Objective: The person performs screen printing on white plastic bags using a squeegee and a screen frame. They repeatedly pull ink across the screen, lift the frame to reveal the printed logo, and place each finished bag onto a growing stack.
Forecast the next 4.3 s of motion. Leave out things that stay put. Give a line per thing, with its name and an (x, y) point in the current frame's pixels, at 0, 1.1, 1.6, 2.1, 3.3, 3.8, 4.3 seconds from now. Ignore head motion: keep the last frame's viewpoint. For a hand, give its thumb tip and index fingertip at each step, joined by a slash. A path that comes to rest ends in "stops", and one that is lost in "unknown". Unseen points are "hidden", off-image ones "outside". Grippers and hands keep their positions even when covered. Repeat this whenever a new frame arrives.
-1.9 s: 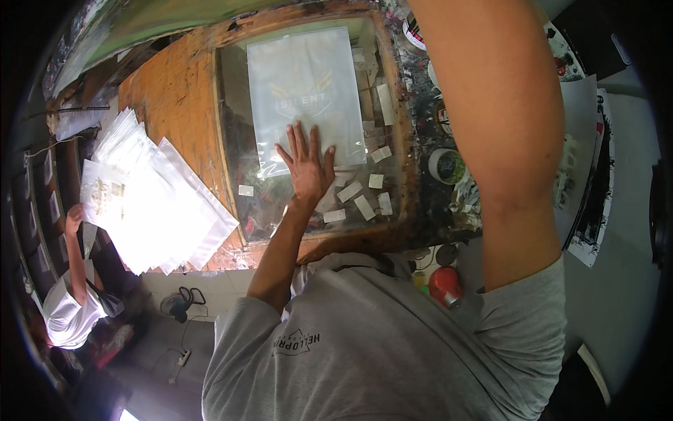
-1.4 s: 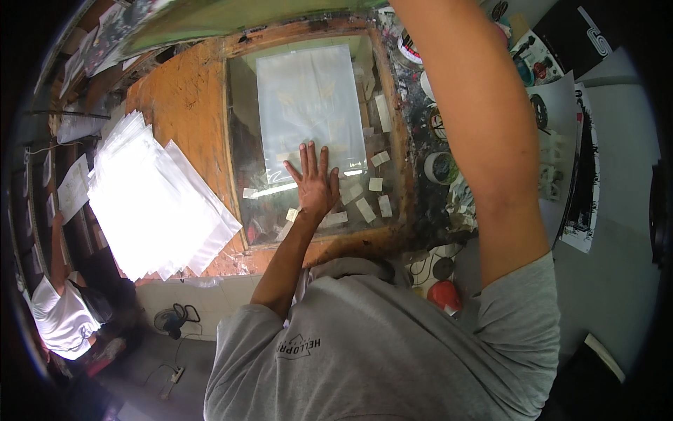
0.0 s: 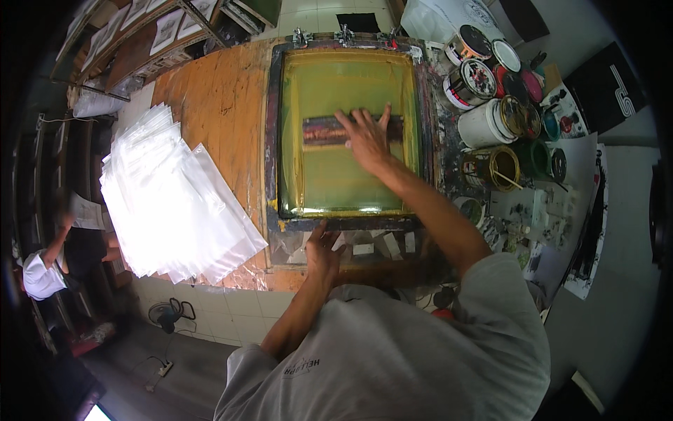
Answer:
green mesh screen printing frame: (348, 135) (352, 128) (330, 14) (354, 12) hidden (347, 39) (346, 133)
ink-stained squeegee: (351, 131) (358, 174) hidden hidden hidden hidden (362, 148)
white plastic bag: hidden hidden (351, 137) (202, 166) (94, 223) stops
left hand: (321, 224)/(324, 222) (301, 217)/(306, 210) (304, 103)/(298, 96) (170, 156)/(169, 154) (364, 189)/(358, 163) (369, 205)/(366, 183) (319, 227)/(328, 229)
right hand: (348, 141)/(338, 113) (340, 192)/(343, 145) outside outside unknown

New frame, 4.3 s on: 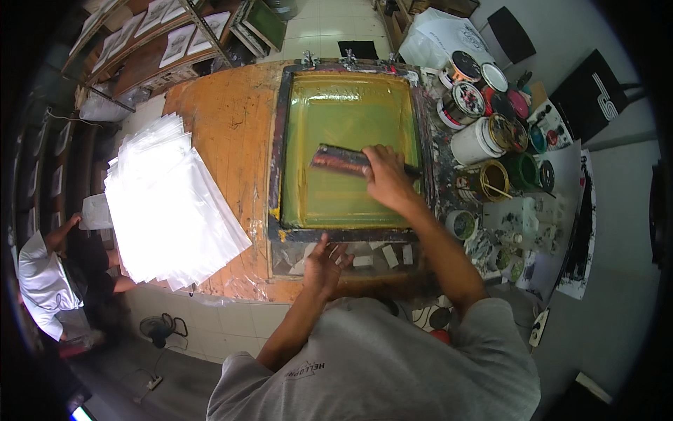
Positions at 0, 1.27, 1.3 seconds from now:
ink-stained squeegee: (364, 164) (358, 212) (358, 213)
right hand: (367, 167)/(363, 149) (356, 218)/(349, 192) (356, 219)/(349, 193)

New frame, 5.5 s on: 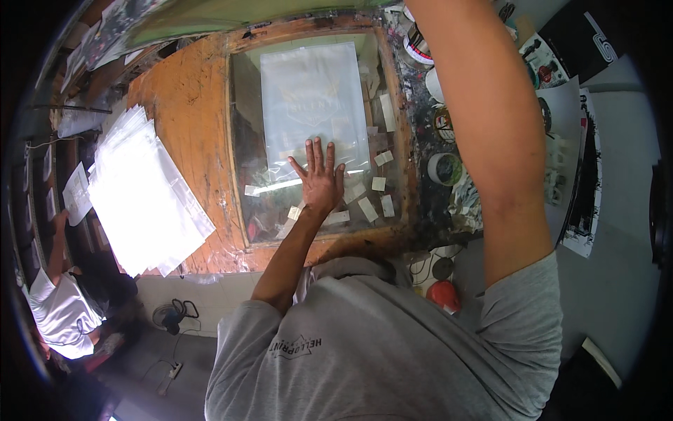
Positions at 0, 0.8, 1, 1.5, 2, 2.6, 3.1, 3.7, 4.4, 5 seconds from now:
green mesh screen printing frame: (231, 15) (305, 103) (308, 102) (310, 102) (307, 104) (269, 53) outside outside outside outside
ink-stained squeegee: hidden (322, 149) (324, 161) (312, 81) (310, 74) (280, 66) hidden hidden hidden hidden
white plastic bag: (313, 109) hidden hidden hidden hidden (290, 154) (309, 106) (123, 167) stops
white plastic bag: hidden hidden hidden hidden hidden hidden hidden (176, 219) (260, 131) (311, 101)
left hand: (340, 167)/(331, 144) (287, 191)/(298, 194) (288, 191)/(300, 193) (290, 198)/(297, 201) (288, 198)/(292, 204) (239, 159)/(236, 159) (272, 78)/(270, 73) (147, 218)/(135, 224) (302, 139)/(284, 120) (334, 151)/(321, 128)
right hand: outside (320, 158)/(303, 131) (322, 169)/(305, 142) (311, 92)/(296, 65) (308, 86)/(295, 61) (254, 102)/(272, 47) outside outside outside unknown

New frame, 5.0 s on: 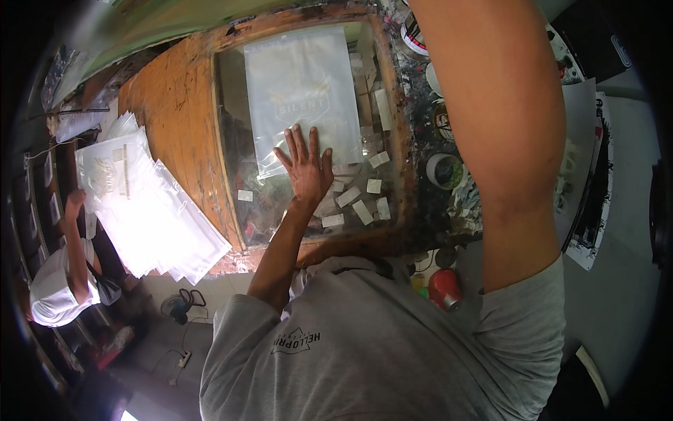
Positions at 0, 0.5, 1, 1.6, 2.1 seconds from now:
green mesh screen printing frame: (198, 18) (188, 31) (245, 90) (301, 101) (295, 101)
ink-stained squeegee: hidden hidden (262, 104) (291, 34) (313, 181)
white plastic bag: (302, 100) (304, 108) (296, 170) hidden hidden
left hand: (328, 151)/(313, 127) (330, 170)/(318, 144) (292, 197)/(268, 163) (287, 208)/(291, 205) (287, 206)/(293, 202)

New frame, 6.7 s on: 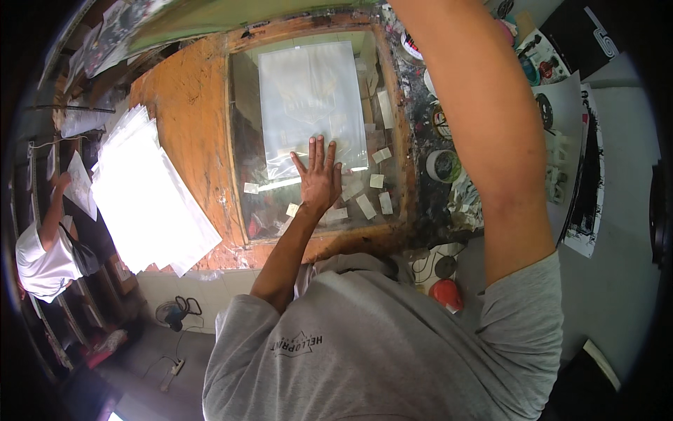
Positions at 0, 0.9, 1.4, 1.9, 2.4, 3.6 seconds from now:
green mesh screen printing frame: (216, 16) (308, 100) (307, 102) (306, 103) (270, 75) outside
ink-stained squeegee: hidden (322, 156) (308, 78) (310, 80) (280, 111) outside
white plastic bag: (312, 108) hidden hidden hidden hidden (56, 159)
left hand: (338, 166)/(332, 143) (284, 188)/(294, 185) (282, 195)/(292, 197) (281, 197)/(286, 202) (233, 174)/(236, 161) (152, 221)/(140, 223)
right hand: outside (323, 166)/(306, 138) (310, 87)/(293, 61) (309, 94)/(294, 67) (261, 133)/(262, 87) outside

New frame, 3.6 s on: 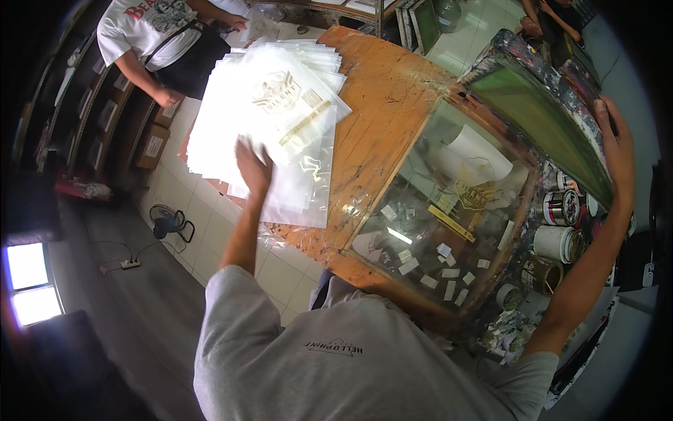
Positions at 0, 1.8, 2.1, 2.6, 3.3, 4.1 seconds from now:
green mesh screen printing frame: (547, 121) (554, 148) (508, 195) (470, 186) (474, 189) (466, 188)
ink-stained squeegee: (585, 86) hidden (498, 233) (507, 144) (454, 243) (483, 167)
white plastic bag: (294, 179) (474, 200) hidden hidden hidden hidden
left hand: (266, 151)/(251, 142) (452, 251)/(459, 233) (439, 249)/(446, 234) (410, 248)/(408, 250) (419, 244)/(420, 241) (410, 247)/(408, 247)
right hand: (595, 97)/(597, 95) (587, 121)/(583, 115) (493, 228)/(511, 207) (504, 150)/(504, 137) (448, 252)/(454, 230) (470, 182)/(478, 157)

